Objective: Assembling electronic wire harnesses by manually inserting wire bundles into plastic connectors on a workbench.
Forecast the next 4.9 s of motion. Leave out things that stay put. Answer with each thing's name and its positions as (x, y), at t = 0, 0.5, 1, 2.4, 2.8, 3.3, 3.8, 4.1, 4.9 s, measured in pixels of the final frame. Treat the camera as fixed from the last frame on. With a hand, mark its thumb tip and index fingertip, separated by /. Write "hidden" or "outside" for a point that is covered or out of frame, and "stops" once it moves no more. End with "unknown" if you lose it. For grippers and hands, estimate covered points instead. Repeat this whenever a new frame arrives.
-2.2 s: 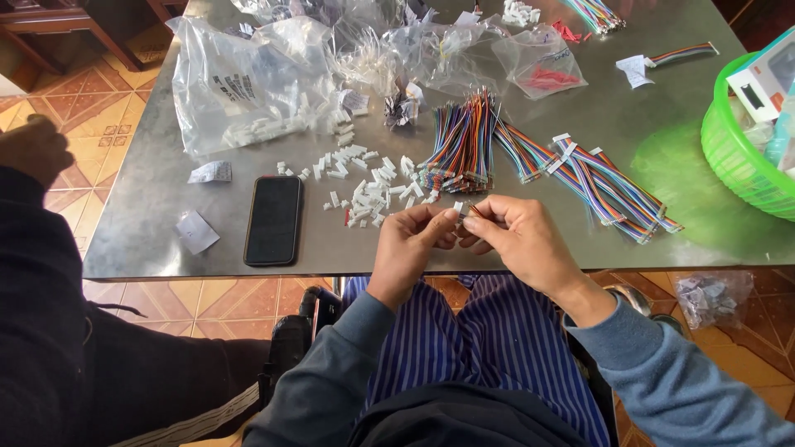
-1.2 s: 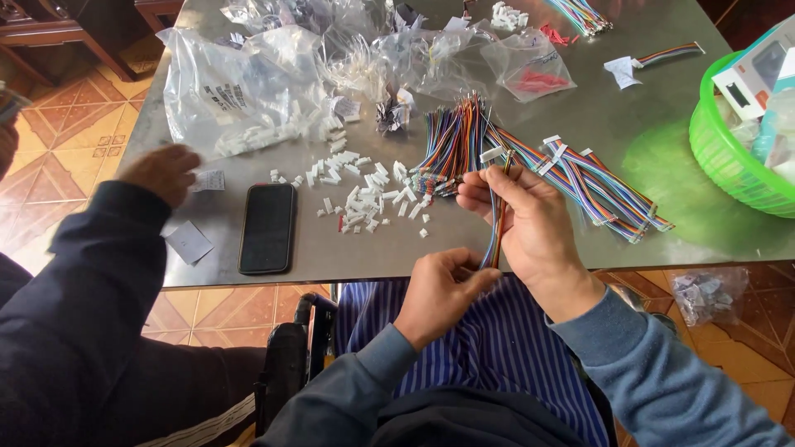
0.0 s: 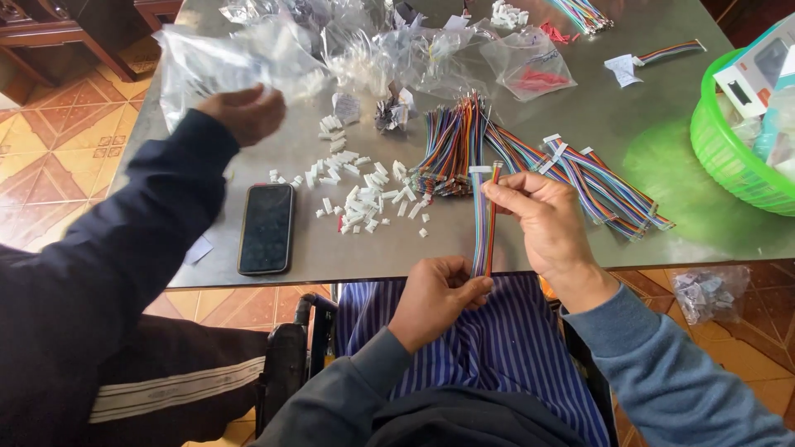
multicolored wire harness with white connectors: (484, 223) (486, 273) (497, 275) (499, 266) (500, 267) (505, 266) (509, 267) (512, 268) (468, 238)
left hand: (493, 281)/(486, 285) (457, 232)/(448, 222) (454, 233)/(448, 236) (440, 222)/(444, 213) (440, 221)/(445, 212) (443, 224)/(448, 215) (452, 232)/(452, 214) (452, 233)/(450, 212) (447, 231)/(446, 211)
right hand: (487, 186)/(492, 189) (453, 246)/(459, 246) (458, 252)/(464, 250) (459, 232)/(459, 235) (461, 232)/(459, 235) (467, 230)/(464, 231) (470, 231)/(469, 236) (471, 226)/(469, 236) (460, 231)/(461, 236)

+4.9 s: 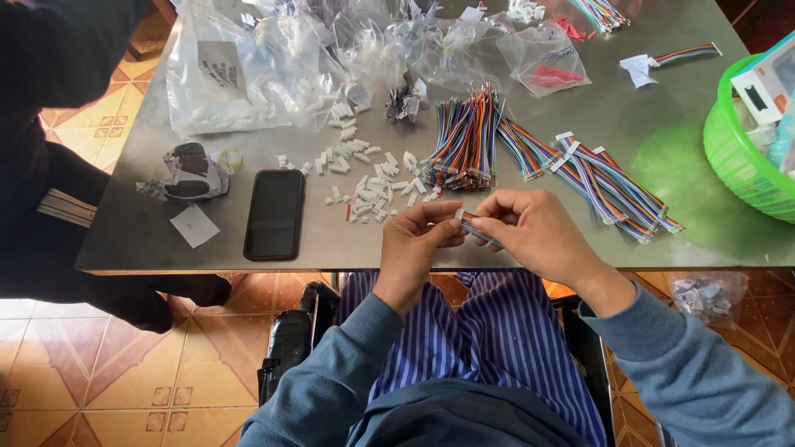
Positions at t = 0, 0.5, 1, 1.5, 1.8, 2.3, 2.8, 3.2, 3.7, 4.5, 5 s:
multicolored wire harness with white connectors: (479, 231) (477, 228) (472, 227) (478, 228) (473, 228) (497, 260) (502, 267) (503, 265) (499, 259) (496, 254) (573, 150)
left hand: (458, 223)/(458, 203) (448, 209)/(455, 205) (455, 210)/(461, 213) (463, 213)/(470, 218) (456, 205)/(465, 212) (460, 212)/(460, 221) (449, 201)/(460, 223) (450, 204)/(465, 226) (452, 210)/(459, 229) (445, 206)/(454, 220) (454, 209)/(454, 202)
right hand: (472, 223)/(473, 229) (475, 217)/(469, 220) (471, 218)/(465, 225) (475, 213)/(471, 223) (471, 218)/(467, 226) (468, 231)/(460, 234) (471, 232)/(474, 239) (470, 228)/(476, 239) (469, 229)/(473, 238) (475, 238)/(474, 239) (541, 152)/(547, 134)

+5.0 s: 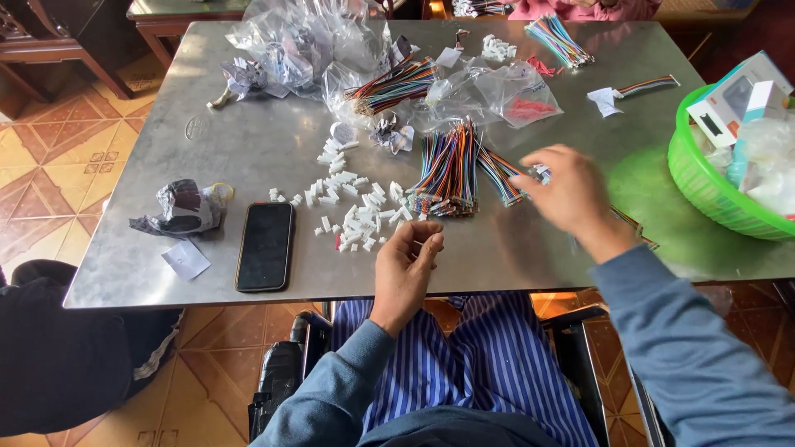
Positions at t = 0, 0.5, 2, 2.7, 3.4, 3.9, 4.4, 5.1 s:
multicolored wire harness with white connectors: (547, 178) (584, 207) stops
multicolored wire harness with white connectors: hidden hidden (472, 190) (454, 218) (477, 225) (483, 264) (475, 282) (482, 275)
left hand: (439, 235)/(439, 229) (434, 237)/(435, 229) (441, 235)/(439, 222) (450, 260)/(430, 221) (461, 274)/(439, 232) (476, 315)/(462, 272) (466, 260)/(445, 250) (447, 250)/(444, 255)
right hand: (518, 179)/(523, 163) (463, 200)/(456, 182) (468, 201)/(476, 202) (447, 247)/(453, 256) (445, 262)/(451, 266) (464, 240)/(473, 243) (458, 252)/(463, 256) (442, 272)/(447, 272)

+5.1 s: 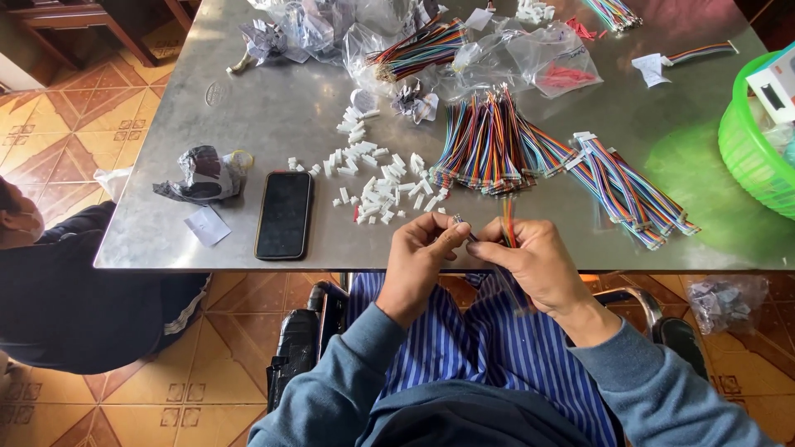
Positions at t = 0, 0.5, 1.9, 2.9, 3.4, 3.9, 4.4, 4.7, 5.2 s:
multicolored wire harness with white connectors: (504, 255) (511, 240) (508, 219) (488, 220) (492, 222) (491, 222) (487, 223) stops
left hand: (468, 227)/(465, 232) (471, 237)/(464, 241) (435, 207)/(427, 203) (460, 219)/(462, 204) (465, 225)/(466, 210) stops
right hand: (462, 249)/(467, 250) (482, 252)/(485, 254) (492, 228)/(497, 232) (478, 228)/(477, 230) (481, 233)/(483, 242) (480, 238)/(484, 240) (476, 238)/(481, 237) stops

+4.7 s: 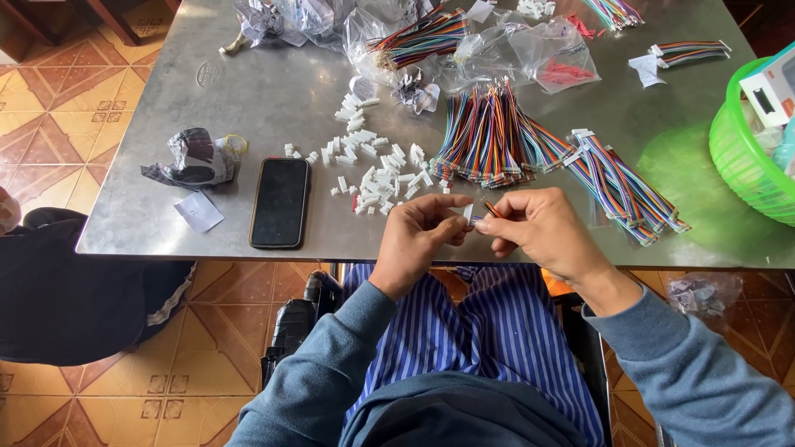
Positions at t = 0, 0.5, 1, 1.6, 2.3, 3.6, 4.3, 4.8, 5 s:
multicolored wire harness with white connectors: (489, 214) (489, 211) (489, 212) (487, 214) (497, 234) (493, 218) (510, 242) (514, 242) (496, 220)

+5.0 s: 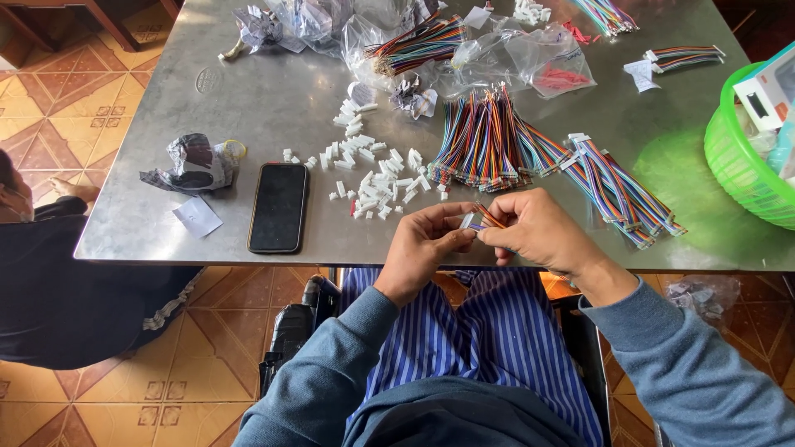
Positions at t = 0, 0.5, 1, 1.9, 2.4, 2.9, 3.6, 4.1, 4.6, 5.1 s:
multicolored wire harness with white connectors: (493, 223) (516, 247) (520, 251) (511, 247) (488, 219) (485, 219) (480, 216) (476, 217) stops
small white plastic connector: (467, 221) (467, 220) (468, 221) (466, 220) (467, 216) (466, 222) (461, 216) (460, 213) (462, 207) (462, 202)
left hand: (474, 235)/(474, 208) (473, 234)/(474, 205) (476, 234)/(478, 205) (475, 236)/(477, 207) (461, 225)/(468, 201) (463, 229)/(470, 208) (458, 225)/(464, 205) (456, 222)/(463, 203) (459, 212)/(465, 211) (462, 206)/(468, 219)
right hand: (477, 237)/(488, 238) (483, 235)/(486, 237) (482, 233)/(484, 240) (479, 236)/(486, 238) (474, 233)/(482, 233) (475, 233)/(482, 238) (475, 229)/(476, 233) (472, 230)/(472, 230) (472, 222)/(471, 225) (465, 214)/(460, 223)

